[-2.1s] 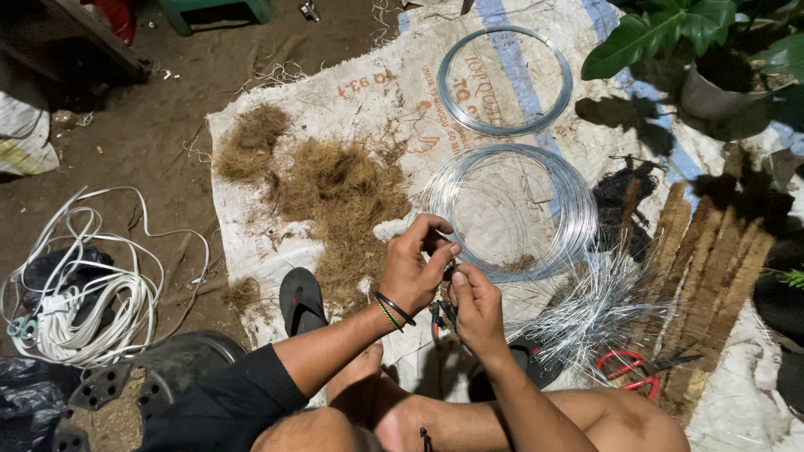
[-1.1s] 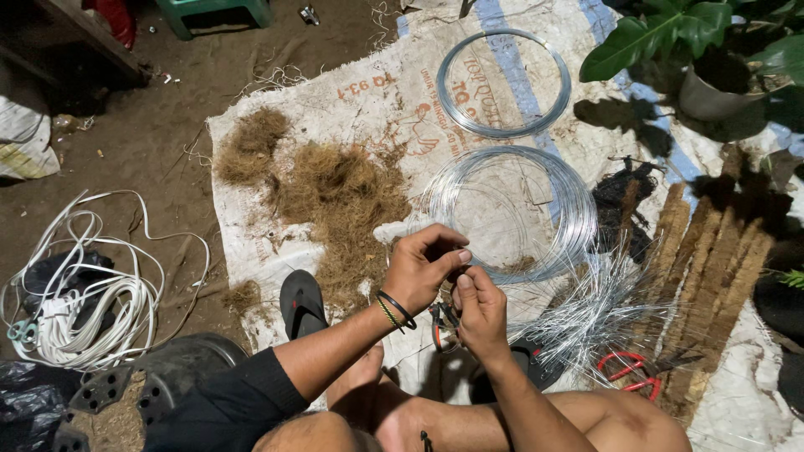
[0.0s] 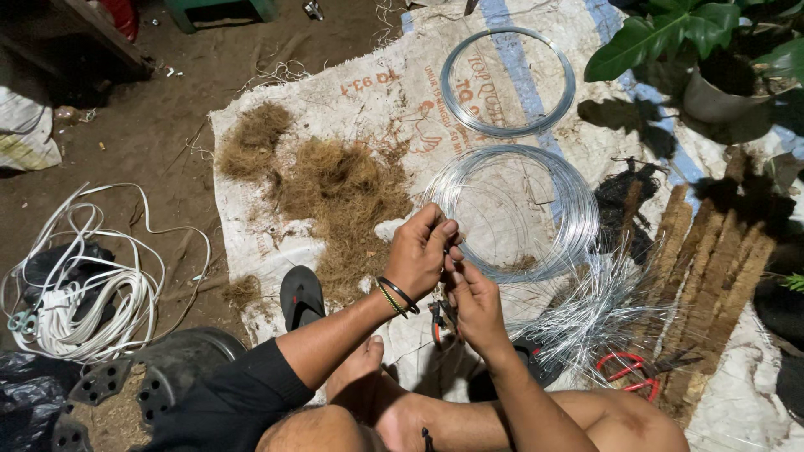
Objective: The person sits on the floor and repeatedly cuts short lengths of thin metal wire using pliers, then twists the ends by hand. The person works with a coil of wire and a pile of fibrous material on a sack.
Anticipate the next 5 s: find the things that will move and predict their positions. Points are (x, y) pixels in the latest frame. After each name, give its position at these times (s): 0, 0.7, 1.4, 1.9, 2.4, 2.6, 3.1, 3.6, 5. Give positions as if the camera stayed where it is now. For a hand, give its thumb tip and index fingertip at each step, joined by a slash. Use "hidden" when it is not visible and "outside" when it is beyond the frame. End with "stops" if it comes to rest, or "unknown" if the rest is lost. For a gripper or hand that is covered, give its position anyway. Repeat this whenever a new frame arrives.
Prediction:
bunch of thin wire strands: (448, 254) (422, 242) (364, 233) (424, 258) (455, 274) (455, 273) (461, 268) (498, 262) (453, 234)
left hand: (451, 223)/(446, 238) (390, 169)/(390, 185) (288, 154)/(289, 163) (409, 250)/(416, 246) (433, 277)/(432, 272) (423, 277)/(430, 271) (425, 273)/(442, 262) (485, 261)/(484, 256) (431, 170)/(433, 181)
right hand: (452, 272)/(441, 259) (442, 276)/(437, 284) (432, 291)/(430, 304) (434, 293)/(436, 295) (467, 288)/(466, 289) (463, 290)/(464, 291) (476, 276)/(478, 273) (519, 259)/(517, 254) (468, 267)/(461, 265)

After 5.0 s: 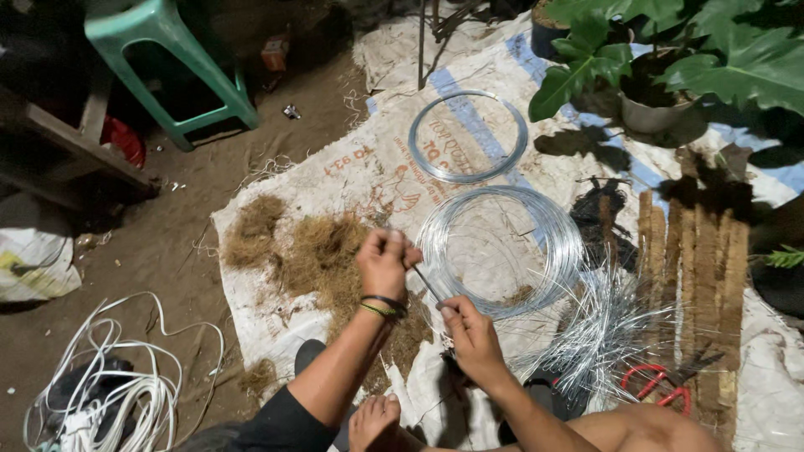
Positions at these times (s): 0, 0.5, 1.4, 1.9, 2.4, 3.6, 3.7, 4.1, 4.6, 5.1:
pliers with red and black handles: (452, 362) (452, 362) (452, 362) (449, 351) (442, 344) (462, 316) (462, 315) (464, 316) (474, 310) (452, 381)
bunch of thin wire strands: (427, 284) (391, 273) (432, 300) (410, 273) (423, 268) (440, 295) (440, 294) (443, 293) (436, 294) (363, 230)
left hand: (397, 231)/(400, 241) (303, 218)/(309, 225) (421, 314)/(419, 315) (400, 277)/(409, 274) (418, 277)/(430, 272) (436, 295)/(445, 299) (436, 297)/(446, 301) (438, 300)/(448, 303) (431, 294)/(440, 297) (360, 232)/(369, 230)
right hand: (447, 312)/(441, 311) (454, 306)/(452, 309) (444, 313)/(449, 302) (450, 375)/(462, 346) (436, 339)/(438, 346) (453, 331)/(456, 324) (453, 330)/(456, 323) (455, 330)/(459, 324) (460, 322)/(457, 335) (444, 369)/(451, 357)

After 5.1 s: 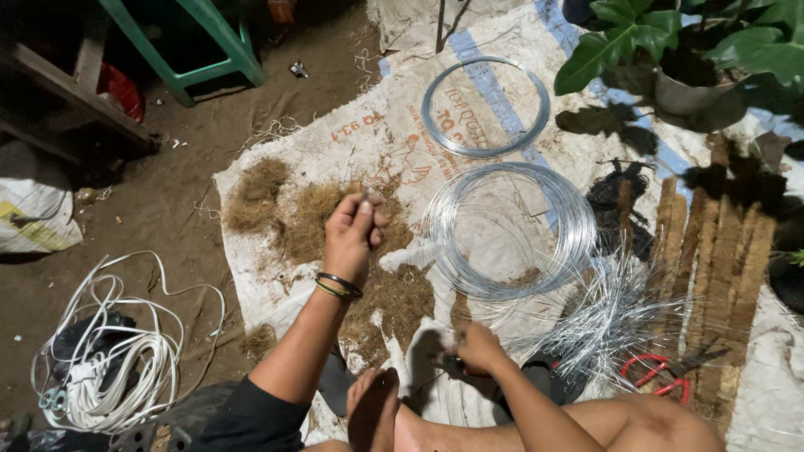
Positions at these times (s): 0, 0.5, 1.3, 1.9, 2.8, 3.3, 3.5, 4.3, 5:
bunch of thin wire strands: (372, 201) (454, 339) (547, 293) (598, 311) hidden hidden hidden hidden hidden
bunch of thin wire strands: hidden hidden (462, 312) (390, 255) (376, 279) (374, 284) (380, 288) (345, 269) (378, 281)
left hand: (369, 203)/(378, 202) (431, 234)/(435, 228) (436, 321)/(443, 313) (383, 250)/(387, 255) (368, 276)/(364, 273) (372, 279)/(369, 286) (379, 288)/(377, 290) (341, 260)/(350, 267) (382, 278)/(383, 285)
right hand: (447, 346)/(454, 334) (457, 294)/(452, 292) (565, 262)/(558, 263) (618, 301)/(620, 302) (442, 346)/(445, 325) (415, 317)/(403, 302) (406, 323)/(396, 307) (440, 306)/(440, 295) (550, 272)/(549, 256)

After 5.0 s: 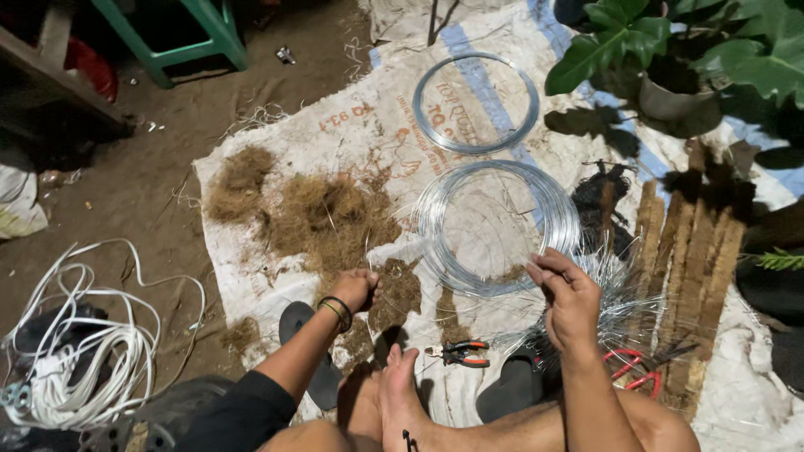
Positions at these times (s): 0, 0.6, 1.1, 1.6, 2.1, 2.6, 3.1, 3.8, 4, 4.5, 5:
bunch of thin wire strands: (373, 276) (389, 276) (394, 292) (435, 274) (479, 323) (480, 282) (438, 269) (476, 284) (481, 287) (490, 293) (498, 294)
left hand: (377, 273)/(378, 280) (379, 262)/(382, 271) (392, 280)/(394, 292) (434, 283)/(426, 278) (480, 346)/(466, 354) (485, 286)/(485, 278) (427, 215)/(423, 205) (477, 265)/(475, 236) (485, 269)/(485, 245) (492, 275)/(490, 255) (497, 288)/(496, 272)
right hand: (546, 270)/(544, 254) (503, 266)/(493, 267) (544, 267)/(535, 264) (521, 276)/(510, 276) (510, 289)/(496, 281) (480, 292)/(470, 288) (464, 303)/(460, 294) (483, 299)/(474, 290) (489, 302)/(480, 294) (492, 306)/(485, 299) (500, 305)/(490, 294)

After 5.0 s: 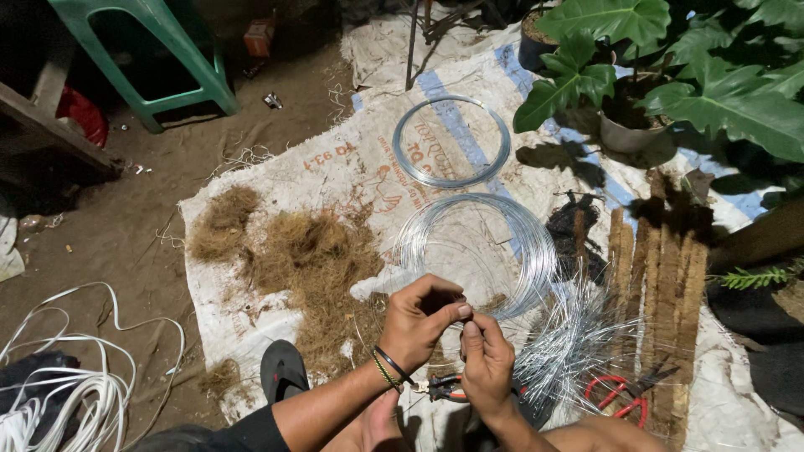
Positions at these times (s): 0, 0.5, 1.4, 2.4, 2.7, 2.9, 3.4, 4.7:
bunch of thin wire strands: (466, 315) (466, 316) (434, 297) (395, 293) (441, 321) (443, 321) (443, 324) (478, 311)
left hand: (463, 308)/(462, 293) (465, 310)/(463, 296) (415, 255)/(423, 265) (342, 263)/(347, 252) (424, 329)/(428, 325) (408, 329)/(419, 320) (413, 331)/(421, 326) (473, 313)/(476, 324)
right hand: (469, 326)/(460, 316) (466, 325)/(461, 314) (449, 321)/(438, 323) (444, 325)/(446, 325) (446, 328)/(450, 328) (458, 330)/(457, 328) (454, 332)/(457, 328) (490, 303)/(491, 297)

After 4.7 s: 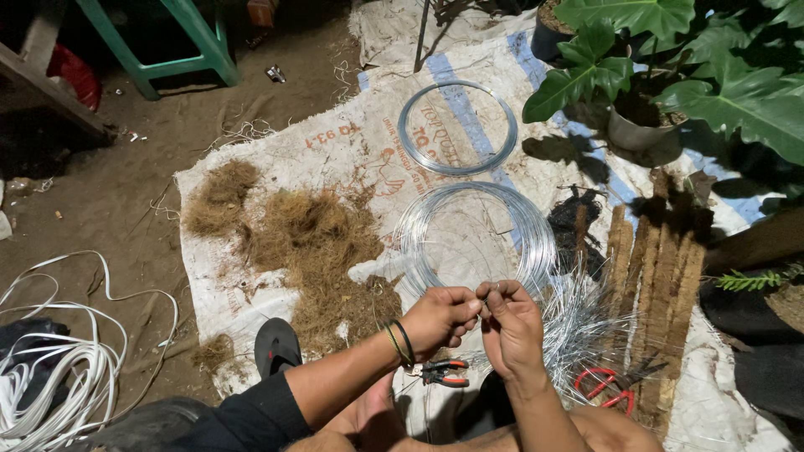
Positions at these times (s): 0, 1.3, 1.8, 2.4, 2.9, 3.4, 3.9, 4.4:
pliers with red and black handles: (438, 373) (438, 373) (438, 373) (438, 373) (438, 373) (427, 372) (419, 358) (432, 321)
bunch of thin wire strands: (482, 301) (378, 270) (370, 277) (416, 311) (382, 259) (397, 251) (407, 252) (417, 281)
left hand: (477, 304)/(480, 315) (295, 196)/(302, 195) (290, 226)/(266, 224) (410, 315)/(413, 319) (373, 261)/(381, 257) (388, 257)/(400, 251) (400, 257)/(410, 254) (417, 280)/(422, 281)
right hand: (496, 295)/(497, 288) (432, 312)/(430, 313) (437, 310)/(438, 316) (425, 316)/(425, 304) (426, 322)/(434, 307) (449, 383)/(438, 355) (412, 364)/(415, 361) (424, 332)/(425, 330)

